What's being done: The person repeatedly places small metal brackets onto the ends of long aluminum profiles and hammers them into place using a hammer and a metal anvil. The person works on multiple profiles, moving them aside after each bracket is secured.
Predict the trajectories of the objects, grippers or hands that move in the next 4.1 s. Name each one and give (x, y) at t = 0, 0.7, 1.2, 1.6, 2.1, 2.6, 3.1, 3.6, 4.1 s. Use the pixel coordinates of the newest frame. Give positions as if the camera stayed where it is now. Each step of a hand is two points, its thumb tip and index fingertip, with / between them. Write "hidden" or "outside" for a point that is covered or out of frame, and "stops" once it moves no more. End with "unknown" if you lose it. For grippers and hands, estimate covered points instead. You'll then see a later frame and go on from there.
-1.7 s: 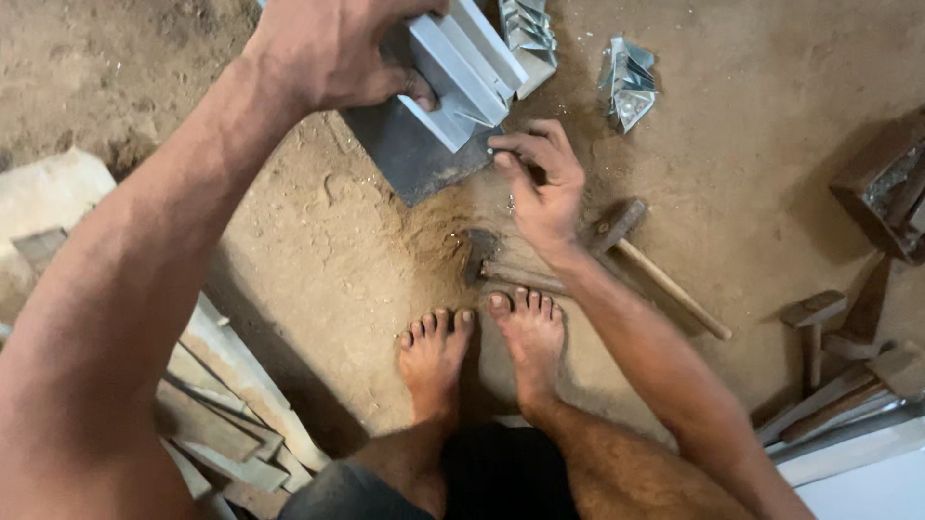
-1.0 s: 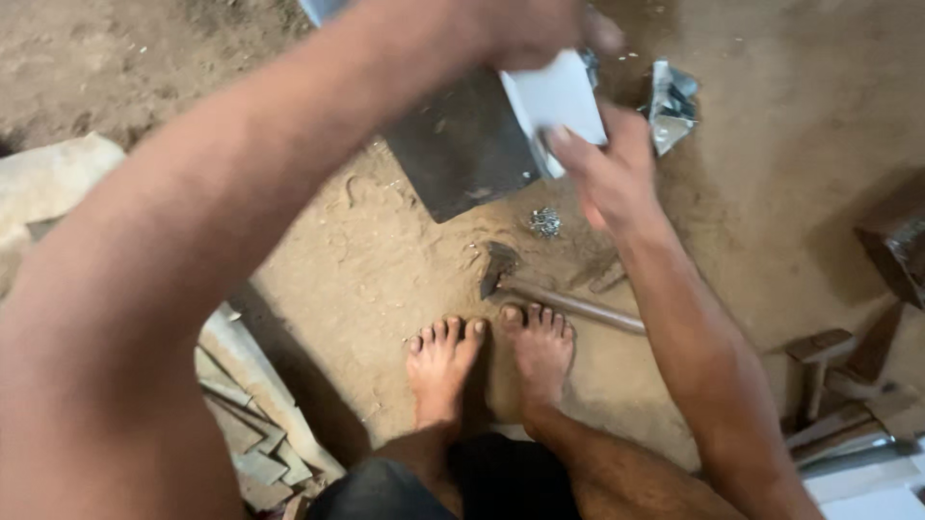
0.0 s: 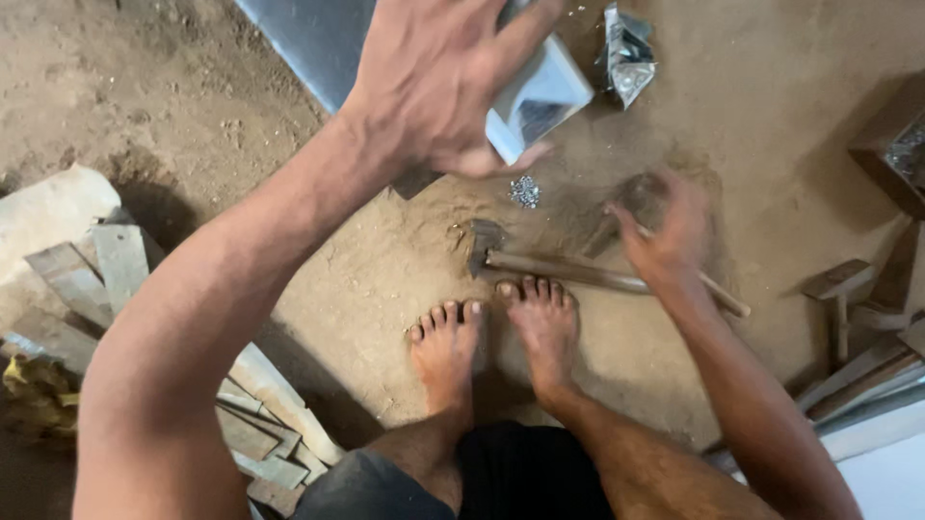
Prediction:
long folded aluminum profile: (532, 79) (481, 90) (450, 60) (471, 74) (464, 73) (447, 41) (441, 38) outside outside
pointed hammer with light wooden handle: (694, 274) (600, 228) (610, 217) (643, 271) (761, 373) (822, 325) (676, 227) (689, 242) (689, 242)
hammer with dark head and dark handle: (546, 266) (546, 266) (546, 266) (546, 266) (546, 266) (546, 266) (546, 266) (562, 247) (510, 181)
left hand: (514, 146)/(517, 26) (490, 152)/(489, 50) (484, 155)/(493, 50) (486, 160)/(497, 58) (479, 155)/(504, 48) (484, 155)/(500, 56) (493, 160)/(543, 18) (395, 56)/outside outside/(390, 31)
right hand: (616, 217)/(653, 181) (631, 273)/(644, 261) (639, 270)/(651, 247) (631, 271)/(642, 252) (660, 287)/(679, 267) (635, 270)/(644, 238) (664, 265)/(685, 247) (552, 263)/(571, 221) (495, 195)/(510, 130)

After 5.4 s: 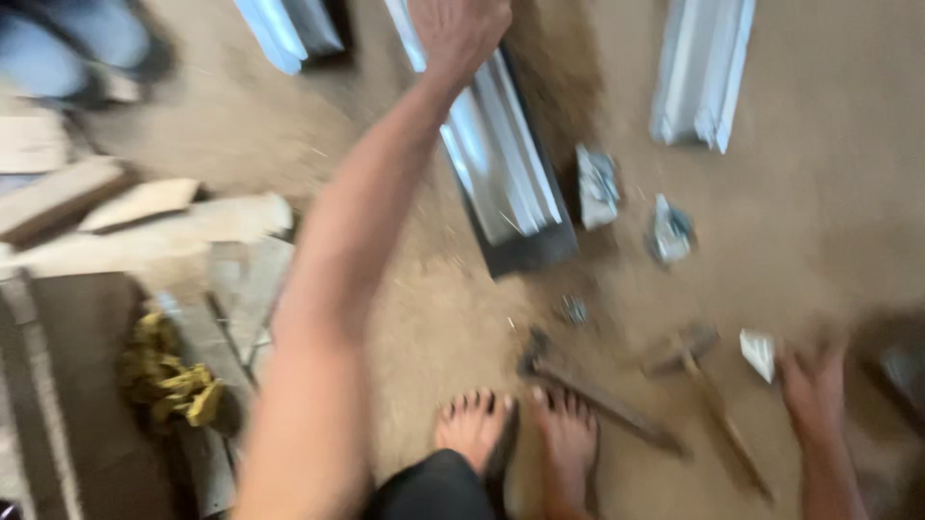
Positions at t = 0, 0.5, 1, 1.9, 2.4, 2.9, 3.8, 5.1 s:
long folded aluminum profile: hidden (504, 125) (513, 185) (506, 190) (480, 193) (485, 173) (491, 186) (485, 223)
hammer with dark head and dark handle: (593, 393) (593, 393) (593, 393) (593, 393) (593, 393) (584, 391) (594, 351) (565, 384)
small triangular metal bracket: (757, 354) (766, 363) (618, 353) (601, 319) hidden hidden hidden (519, 288)
right hand: (779, 340)/(816, 318) (742, 371)/(766, 347) (617, 369)/(638, 337) (559, 369)/(624, 309) (546, 376)/(590, 337) (577, 405)/(597, 387) (621, 353)/(612, 328) (526, 330)/(514, 330)

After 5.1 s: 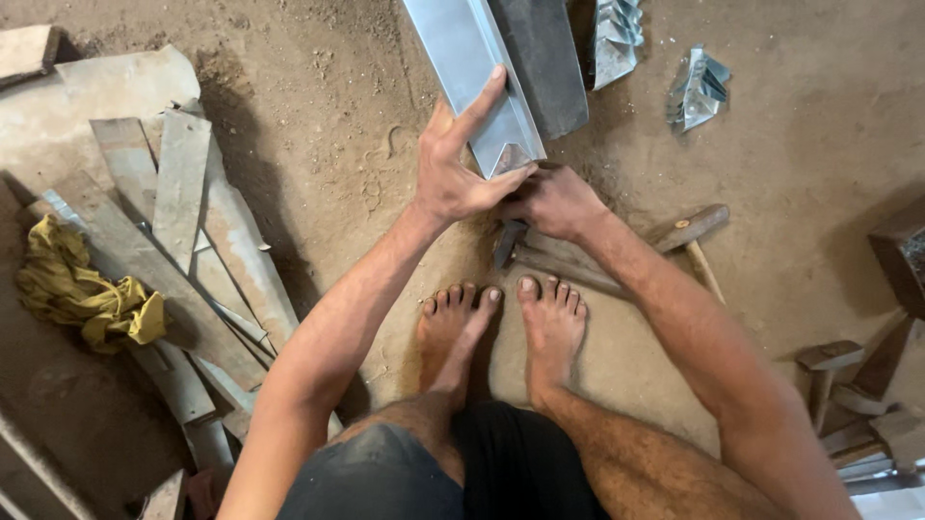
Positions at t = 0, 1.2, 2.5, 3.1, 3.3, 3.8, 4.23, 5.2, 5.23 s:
long folded aluminum profile: (465, 69) (440, 69) (458, 47) (457, 47) (465, 55) (471, 50) (471, 50) (545, 64) (546, 61)
pointed hammer with light wooden handle: (697, 257) (697, 257) (606, 224) (589, 209) (583, 199) (789, 346) (789, 279) (698, 256) (698, 256)
small triangular metal bracket: (509, 160) (488, 168) (507, 156) (503, 154) (507, 152) (516, 144) (516, 146) hidden hidden
left hand: (527, 170)/(498, 71) (509, 181)/(472, 77) (524, 161)/(501, 70) (524, 160)/(501, 68) (524, 159)/(502, 68) (533, 159)/(504, 61) (531, 161)/(504, 62) (495, 94)/(530, 0) (496, 89)/outside
right hand: (514, 211)/(501, 212) (636, 210)/(668, 178) (621, 263)/(635, 250) (602, 260)/(622, 255) (610, 257)/(626, 248) (666, 290)/(675, 268) (709, 300)/(710, 278) (595, 205)/(597, 195) (596, 204)/(598, 195)

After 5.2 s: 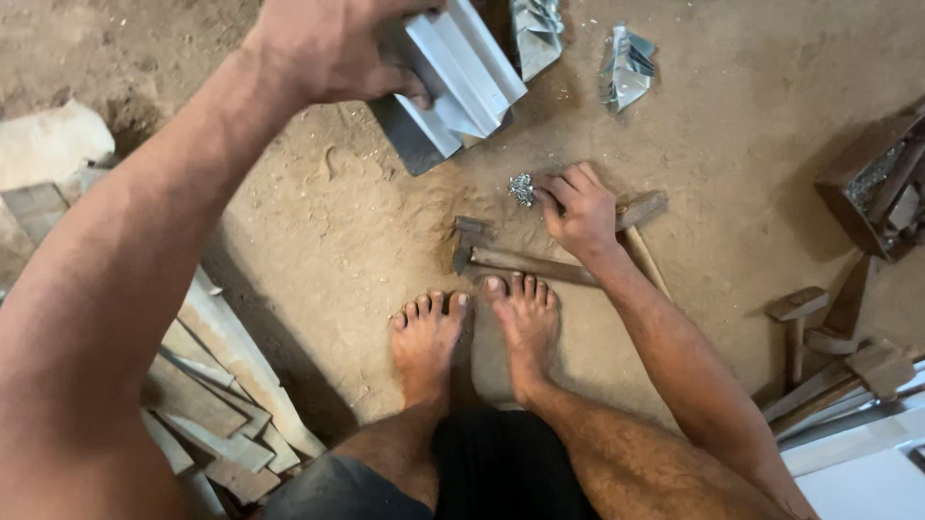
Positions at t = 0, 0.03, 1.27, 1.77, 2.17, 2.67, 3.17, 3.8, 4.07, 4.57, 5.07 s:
long folded aluminum profile: (460, 65) (460, 62) (522, 72) outside (516, 74) (490, 77) (477, 57) (483, 58) (479, 50) (476, 42) (476, 40)
pointed hammer with light wooden handle: (640, 246) (640, 246) (640, 246) (640, 246) (640, 246) (651, 262) (606, 219) (600, 229) (603, 201) (653, 166) (684, 224)
left hand: (417, 101)/(432, 5) (417, 96)/(431, 3) outside (476, 183)/(495, 42) (527, 138)/(544, 5) (494, 144)/(515, 33) (492, 148)/(508, 39) (485, 149)/(508, 48) (485, 147)/(511, 51) (485, 144)/(506, 48) (483, 159)/(537, 35)
right hand: (542, 193)/(541, 183) (543, 192)/(543, 182) (527, 93)/(513, 72) (492, 122)/(482, 118) (588, 173)/(599, 149) (673, 320)/(694, 301) (611, 272)/(626, 262) (618, 273)/(623, 258) (627, 253)/(657, 245) (643, 243)/(651, 257) (687, 264)/(706, 268)

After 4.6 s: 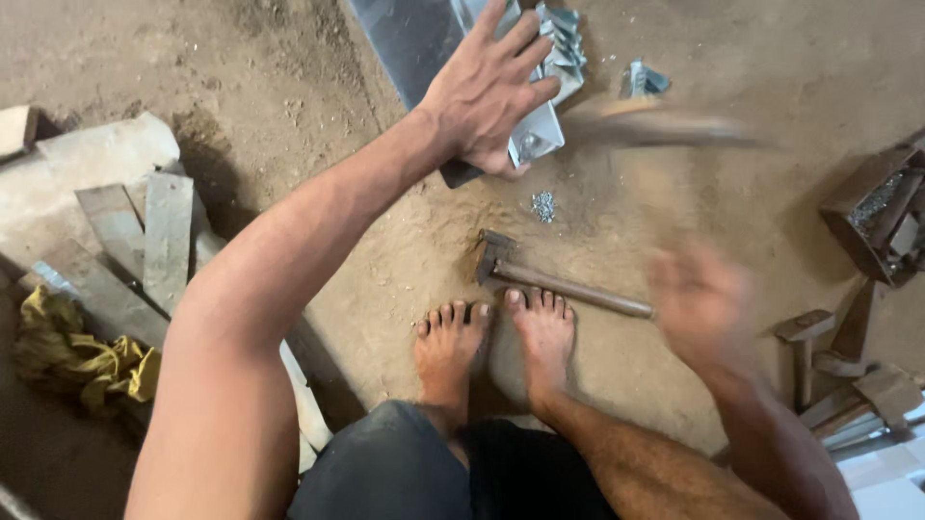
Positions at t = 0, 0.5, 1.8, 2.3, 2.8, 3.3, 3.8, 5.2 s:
long folded aluminum profile: (509, 75) (508, 73) (402, 15) outside outside outside outside outside
pointed hammer with light wooden handle: (668, 188) (692, 246) (699, 255) stops
hammer with dark head and dark handle: (555, 285) (555, 285) (505, 208) (526, 251) (526, 264) stops
left hand: (512, 164)/(536, 82) (509, 179)/(564, 71) (559, 26)/(467, 33) outside (190, 72)/(84, 15) outside outside outside
right hand: (657, 258)/(664, 272) (695, 284)/(713, 288) (499, 228)/(509, 181) (524, 263)/(522, 216) (517, 169)/(514, 137) outside outside outside

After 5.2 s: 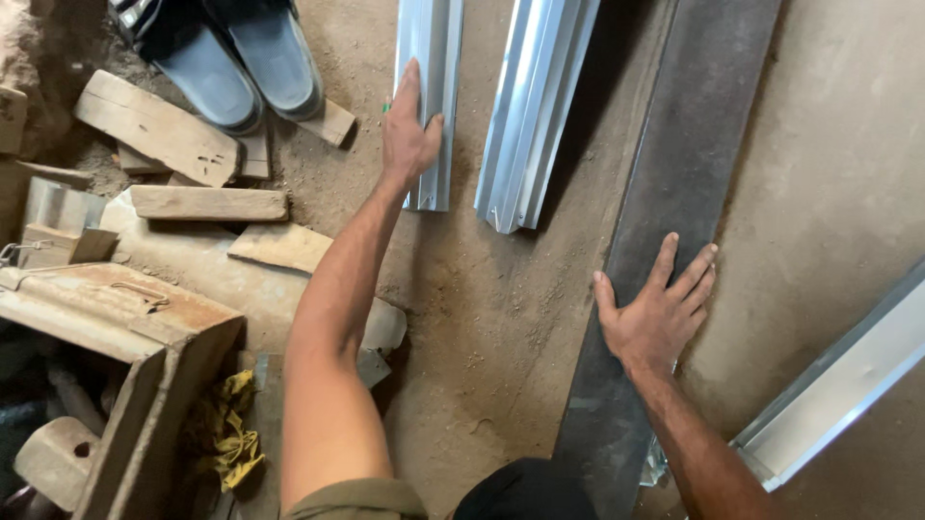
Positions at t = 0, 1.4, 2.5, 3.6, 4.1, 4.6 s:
long folded aluminum profile: (841, 378) (841, 378) (893, 387) (601, 347) (595, 349) (594, 420)
left hand: (447, 103)/(408, 35) (633, 498)/(654, 455) (630, 465)/(658, 428) (543, 471)/(603, 451) (541, 486)/(595, 471) outside/(599, 498)
right hand: (599, 277)/(674, 236) (636, 261)/(659, 221) (767, 456)/(763, 411) (648, 478)/(654, 472) outside/(595, 513) outside

